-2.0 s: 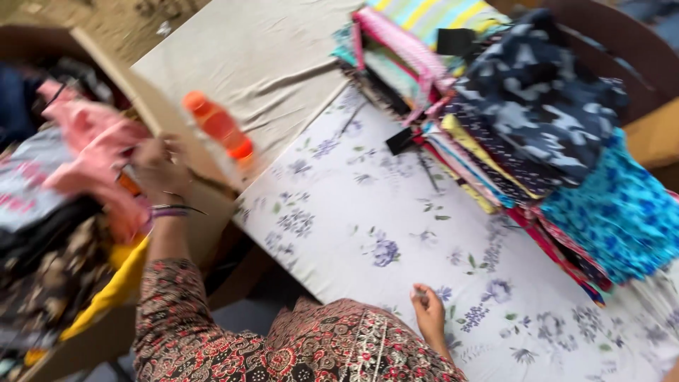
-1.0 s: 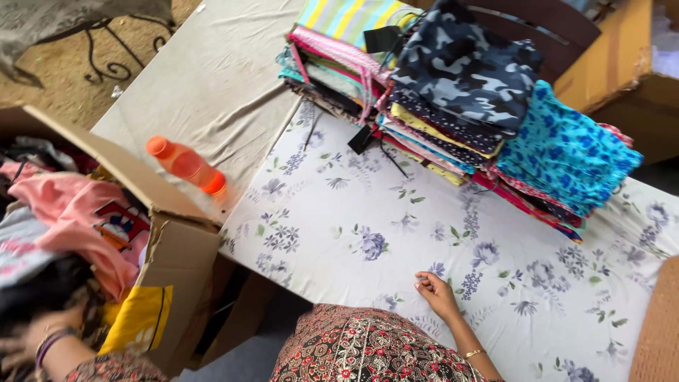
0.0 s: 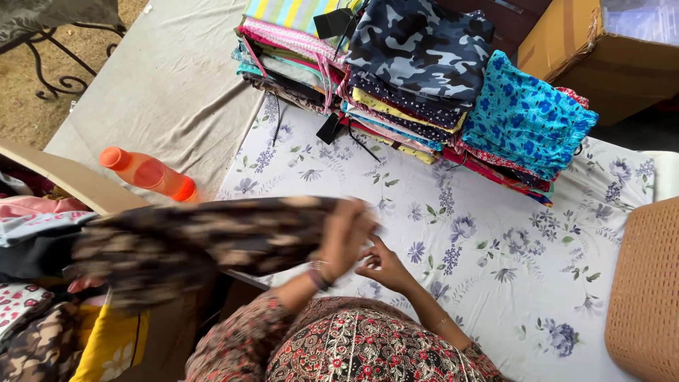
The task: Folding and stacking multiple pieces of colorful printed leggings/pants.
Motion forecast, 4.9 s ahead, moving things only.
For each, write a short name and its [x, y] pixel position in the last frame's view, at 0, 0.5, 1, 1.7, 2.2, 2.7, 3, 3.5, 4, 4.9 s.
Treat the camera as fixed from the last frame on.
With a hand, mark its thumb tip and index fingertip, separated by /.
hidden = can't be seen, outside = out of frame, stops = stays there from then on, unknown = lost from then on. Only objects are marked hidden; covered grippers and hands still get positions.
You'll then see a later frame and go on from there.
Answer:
brown camouflage pants: [202, 246] [473, 235] [402, 246] [427, 224] [411, 247] [357, 227] [341, 230] [356, 200] [375, 198] [379, 202]
left hand: [361, 216]/[366, 215] [426, 257]/[432, 250] [319, 215]/[326, 214] [374, 296]/[381, 293] [391, 254]/[397, 225] [290, 180]/[280, 152] [223, 180]/[196, 171] [260, 140]/[224, 95] [291, 209]/[266, 190] [233, 192]/[234, 190]
right hand: [366, 258]/[368, 239] [507, 246]/[542, 239] [454, 265]/[474, 242] [474, 203]/[481, 183] [435, 272]/[413, 254] [366, 286]/[366, 254] [384, 280]/[391, 238] [501, 259]/[498, 241] [433, 274]/[441, 248] [520, 272]/[519, 266]

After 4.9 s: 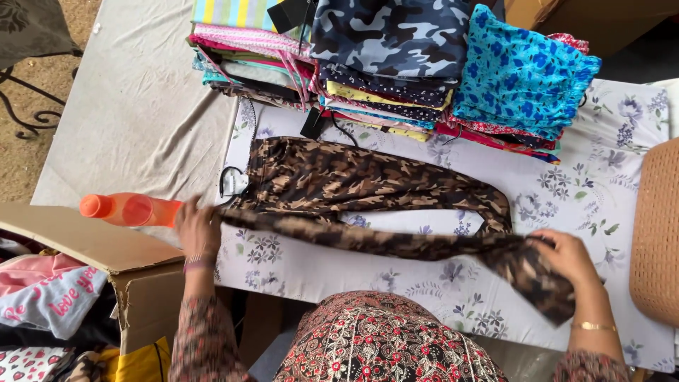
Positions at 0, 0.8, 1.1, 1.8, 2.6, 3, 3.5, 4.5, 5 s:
brown camouflage pants: [371, 196] [382, 193] [368, 202] [339, 215] [377, 210] [398, 212] [384, 208] [348, 202] [406, 216]
left hand: [219, 212]/[220, 209] [275, 155]/[277, 150] [234, 180]/[233, 173] [172, 172]/[170, 165] [234, 211]/[217, 207] [247, 215]/[236, 203] [300, 193]/[301, 186] [329, 210]/[330, 198] [348, 203]/[355, 203]
right hand: [531, 246]/[529, 238] [486, 200]/[489, 187] [464, 205]/[463, 196] [492, 236]/[490, 226] [535, 251]/[550, 243] [581, 248]/[604, 238] [535, 199]/[552, 182] [433, 224]/[439, 201] [449, 222]/[465, 182]

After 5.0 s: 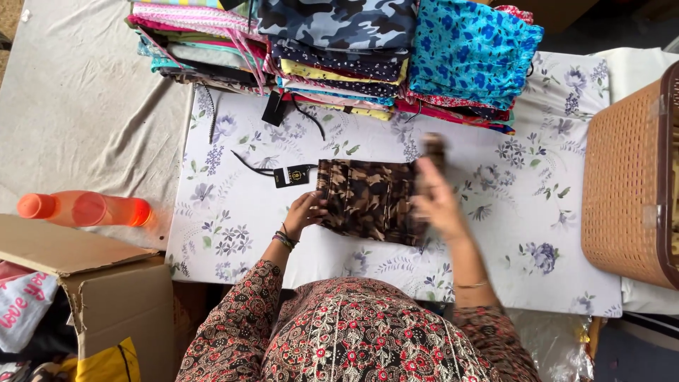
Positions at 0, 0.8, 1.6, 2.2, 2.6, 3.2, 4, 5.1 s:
brown camouflage pants: [371, 199] [363, 198] [345, 201] [364, 186] outside outside stops
brown camouflage pants: hidden hidden hidden hidden hidden hidden outside [34, 329]
left hand: [314, 194]/[322, 194] [332, 199]/[331, 199] [349, 211]/[347, 202] [324, 192]/[329, 155] outside [242, 86]/[236, 69] outside [88, 300]/[90, 298]
right hand: [412, 200]/[423, 159] [392, 219]/[405, 199] [379, 201]/[373, 201] [391, 193]/[390, 176] outside [432, 78]/[465, 43] [404, 186]/[403, 175] [397, 208]/[394, 198]

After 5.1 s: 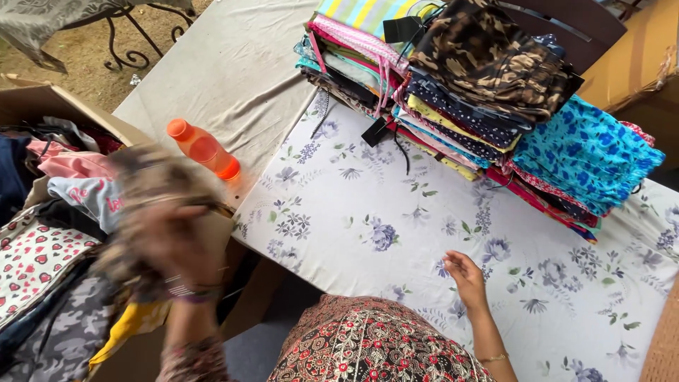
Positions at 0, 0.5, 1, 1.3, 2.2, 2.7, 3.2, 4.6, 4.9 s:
brown camouflage pants: [154, 218] [422, 245] [642, 313] [541, 264] [396, 235] [402, 240] [418, 247] [409, 226] [422, 211]
left hand: [190, 216]/[192, 215] [408, 270]/[405, 265] [399, 257]/[397, 256] [372, 224]/[382, 226] [290, 225]/[279, 199] [313, 162]/[314, 149] [322, 144]/[320, 144] [265, 197]/[253, 174] [251, 161]/[251, 154]
right hand: [447, 263]/[447, 252] [456, 249]/[448, 248] outside [485, 240]/[473, 238] [537, 308]/[554, 299] [583, 282]/[590, 283] [596, 303]/[597, 310] [541, 338]/[545, 336] [579, 324]/[582, 324]

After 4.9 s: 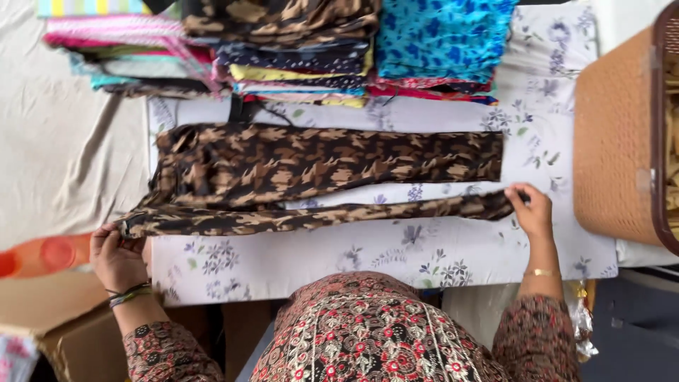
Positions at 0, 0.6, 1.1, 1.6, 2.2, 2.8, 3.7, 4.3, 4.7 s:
brown camouflage pants: [324, 175] [333, 167] [337, 163] [338, 149] [330, 186] [335, 194] [342, 195] [290, 200] [305, 194]
left hand: [115, 234]/[108, 228] [195, 149]/[179, 136] [210, 139]/[211, 134] [154, 162]/[155, 163] [204, 226]/[199, 208] [231, 242]/[220, 224] [315, 230]/[313, 217] [275, 196]/[269, 187] [253, 200]/[245, 194]
right hand: [507, 190]/[509, 187] [496, 153]/[489, 138] [518, 170]/[519, 161] [556, 170]/[556, 176] [510, 169]/[504, 164] [508, 206]/[497, 202] [514, 175]/[514, 169] [378, 203]/[387, 180] [398, 194]/[401, 170]

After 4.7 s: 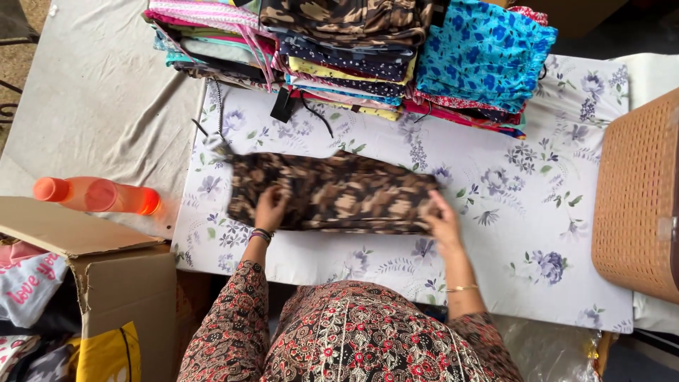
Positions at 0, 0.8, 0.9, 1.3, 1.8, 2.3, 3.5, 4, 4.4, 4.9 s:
brown camouflage pants: [334, 194] [370, 204] [369, 203] [383, 210] [489, 154] [598, 39] [491, 35] [482, 48] stops
left hand: [284, 193]/[277, 186] [330, 201]/[330, 199] [327, 200]/[322, 193] [358, 198]/[357, 198] [480, 143]/[490, 127] [582, 41]/[594, 27] [434, 85]/[455, 55] [354, 248]/[348, 221] [182, 276]/[176, 278] outside
right hand: [422, 213]/[428, 191] [380, 230]/[391, 199] [394, 233]/[401, 210] [429, 219]/[438, 209] [519, 173]/[486, 159] [557, 96]/[538, 77] [479, 65]/[497, 38] [412, 199]/[423, 175] [395, 256]/[389, 232] [407, 236]/[408, 223]

